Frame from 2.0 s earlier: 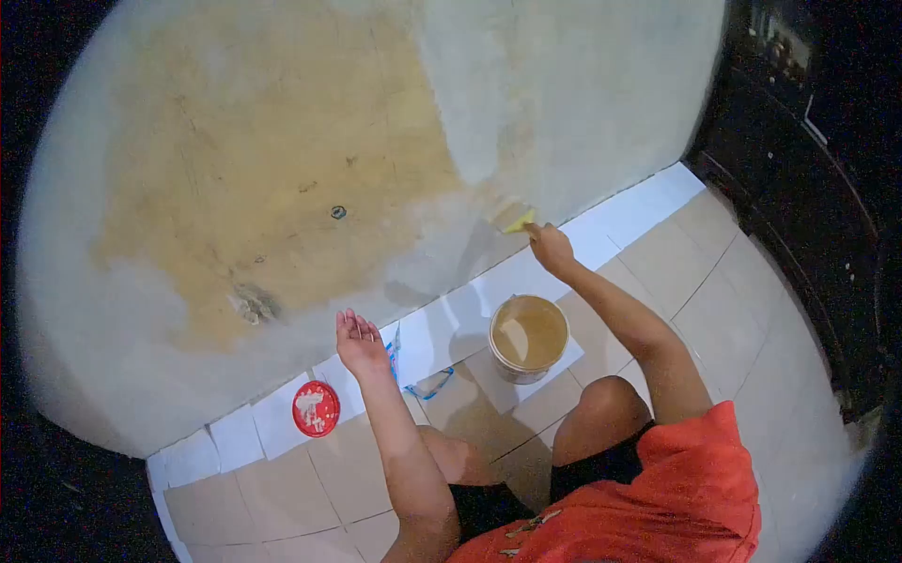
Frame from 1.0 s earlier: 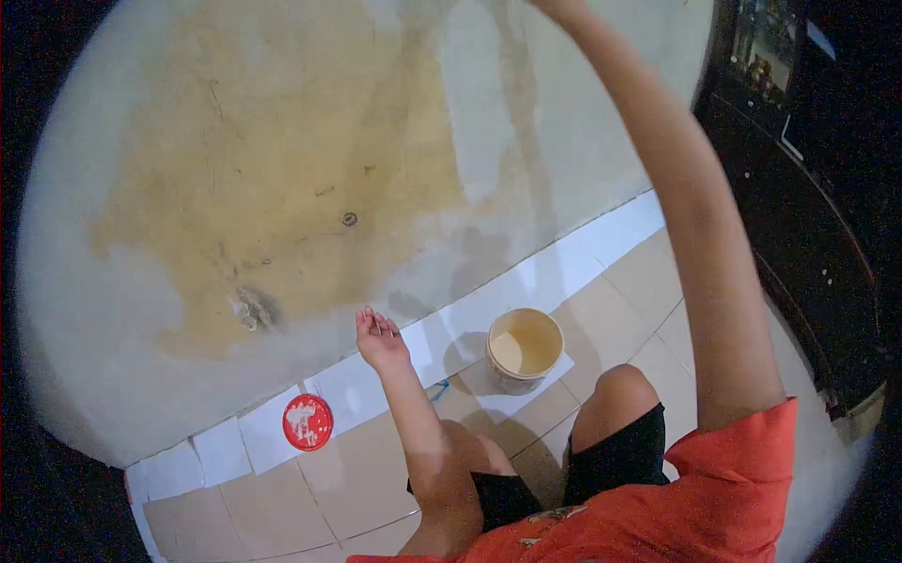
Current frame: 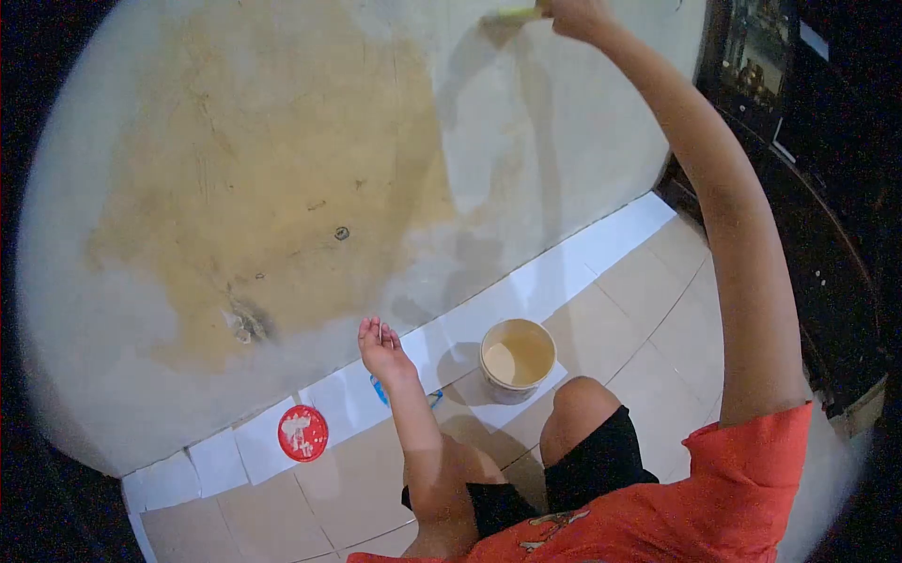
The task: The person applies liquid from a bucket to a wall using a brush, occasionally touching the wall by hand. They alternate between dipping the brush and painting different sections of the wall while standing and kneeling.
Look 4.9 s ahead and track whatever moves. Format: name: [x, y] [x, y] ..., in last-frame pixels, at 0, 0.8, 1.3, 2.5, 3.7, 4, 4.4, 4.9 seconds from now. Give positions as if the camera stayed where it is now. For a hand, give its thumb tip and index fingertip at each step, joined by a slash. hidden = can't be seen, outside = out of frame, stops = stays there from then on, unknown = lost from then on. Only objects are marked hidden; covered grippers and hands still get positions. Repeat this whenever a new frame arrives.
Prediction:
yellow-handled paintbrush: [519, 15] [513, 128] [512, 183] [505, 218] [487, 204] [485, 245] [484, 218] [527, 127]
white cigarette: [379, 334] [372, 337] [378, 333] [350, 355] [370, 331] [366, 335] [372, 332] hidden
left hand: [364, 325]/[363, 317] [366, 331]/[357, 325] [371, 326]/[364, 319] [339, 347]/[330, 341] [361, 328]/[356, 320] [354, 328]/[350, 323] [359, 326]/[357, 319] [449, 297]/[511, 279]
right hand: [555, 19]/[545, 14] [537, 163]/[531, 137] [534, 183]/[535, 184] [526, 248]/[516, 223] [512, 235]/[497, 208] [510, 271]/[497, 248] [511, 231]/[500, 215] [542, 161]/[540, 138]

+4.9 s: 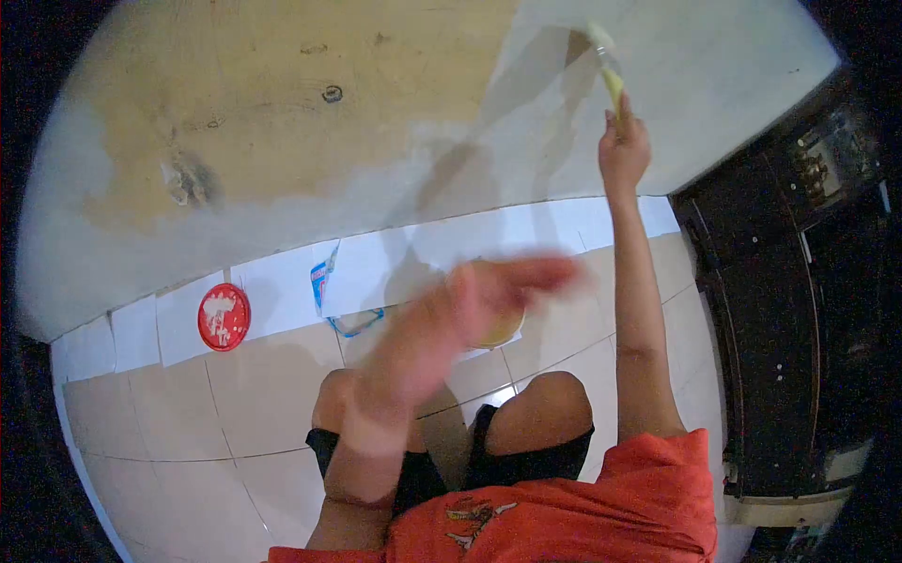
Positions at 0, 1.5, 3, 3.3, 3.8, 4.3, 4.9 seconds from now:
yellow-handled paintbrush: [610, 75] [633, 78] [555, 174] [614, 99] [607, 95] [601, 91] [555, 191]
white cigarette: hidden [269, 254] [269, 276] [290, 262] stops
left hand: [438, 263]/[541, 266] [262, 246]/[261, 238] [257, 259]/[262, 257] [282, 248]/[284, 247] [282, 248]/[286, 249] [282, 247]/[286, 245] [280, 256]/[273, 242]
right hand: [607, 120]/[620, 94] [647, 113]/[651, 93] [564, 192]/[563, 188] [635, 114]/[630, 110] [737, 67]/[736, 48] [594, 137]/[608, 104] [556, 211]/[558, 201]

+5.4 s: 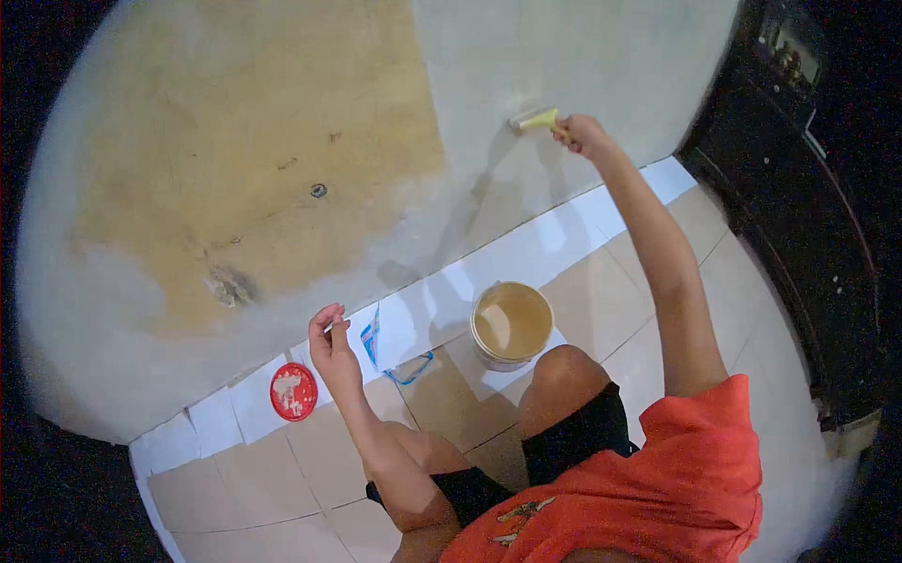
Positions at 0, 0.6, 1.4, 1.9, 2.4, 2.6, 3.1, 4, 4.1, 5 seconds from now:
yellow-handled paintbrush: [538, 121] outside [536, 211] [547, 106] outside [543, 38] [529, 185] outside outside [506, 143]
white cigarette: [331, 327] [346, 319] hidden hidden hidden hidden hidden [431, 342] [433, 338] [425, 359]
left hand: [338, 315]/[336, 308] [353, 308]/[352, 300] [548, 540]/[579, 516] [527, 545]/[534, 534] [466, 508]/[488, 490] [473, 460]/[487, 439] [465, 330]/[462, 313] [437, 348]/[426, 336] [440, 344]/[429, 333] [433, 364]/[417, 348]
right hand: [556, 120]/[554, 128] [592, 8]/[580, 13] [547, 216]/[547, 225] [559, 112]/[561, 122] outside [559, 58]/[551, 69] [540, 198]/[533, 204] outside outside [519, 159]/[513, 168]

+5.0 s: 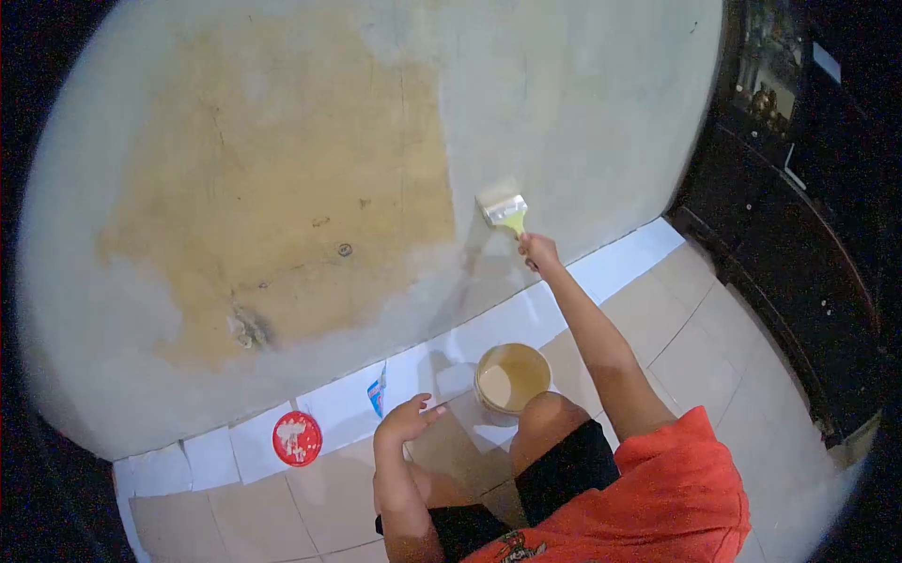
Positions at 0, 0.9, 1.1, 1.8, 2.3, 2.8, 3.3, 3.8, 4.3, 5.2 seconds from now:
yellow-handled paintbrush: [510, 217] [494, 64] outside [475, 226] [506, 53] [466, 190] [499, 233] [565, 29] [513, 117] [537, 61]
left hand: [444, 410]/[427, 398] [436, 412]/[428, 415] [437, 428]/[431, 425] [330, 346]/[322, 315] [322, 247]/[280, 198] [326, 245]/[281, 197] unknown
right hand: [521, 231]/[516, 238] [516, 63]/[515, 80] outside [485, 242]/[482, 256] [519, 86]/[511, 101] [473, 210]/[467, 217] [498, 242]/[498, 257] [553, 17]/[547, 32] [523, 139]/[515, 153] [551, 73]/[557, 85]

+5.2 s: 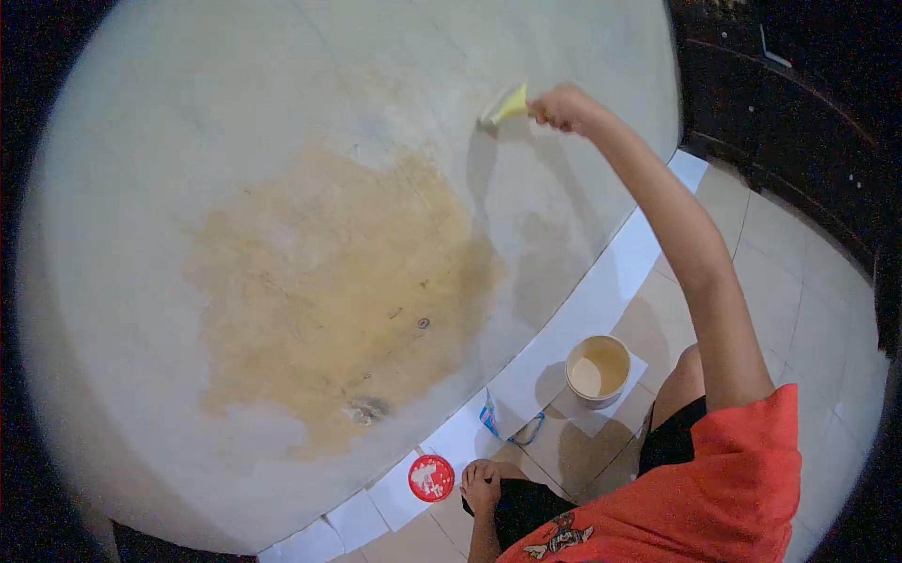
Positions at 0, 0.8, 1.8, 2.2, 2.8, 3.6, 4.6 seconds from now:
yellow-handled paintbrush: [512, 103] [504, 159] [523, 93] [523, 81] [572, 236] [582, 214] [547, 172]
right hand: [529, 109]/[539, 119] [527, 173]/[528, 188] [534, 89]/[543, 104] [546, 94]/[542, 106] [584, 247]/[580, 252] [589, 219]/[592, 227] [562, 186]/[556, 194]

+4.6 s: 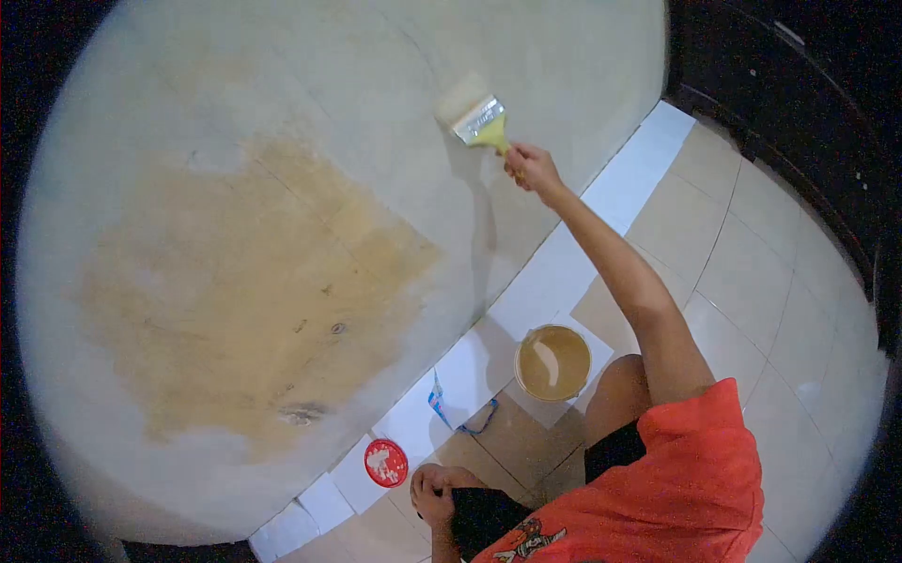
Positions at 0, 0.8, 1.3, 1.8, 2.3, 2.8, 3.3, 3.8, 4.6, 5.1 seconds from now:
yellow-handled paintbrush: [486, 129] [557, 250] [536, 143] [512, 166] [492, 186] [539, 259] [427, 224] [307, 148] [474, 303] [353, 214]
left hand: [450, 481]/[431, 473] [453, 496]/[466, 492] [448, 491]/[461, 488] unknown
right hand: [506, 149]/[499, 159] [562, 254]/[564, 265] [547, 141]/[552, 153] unknown

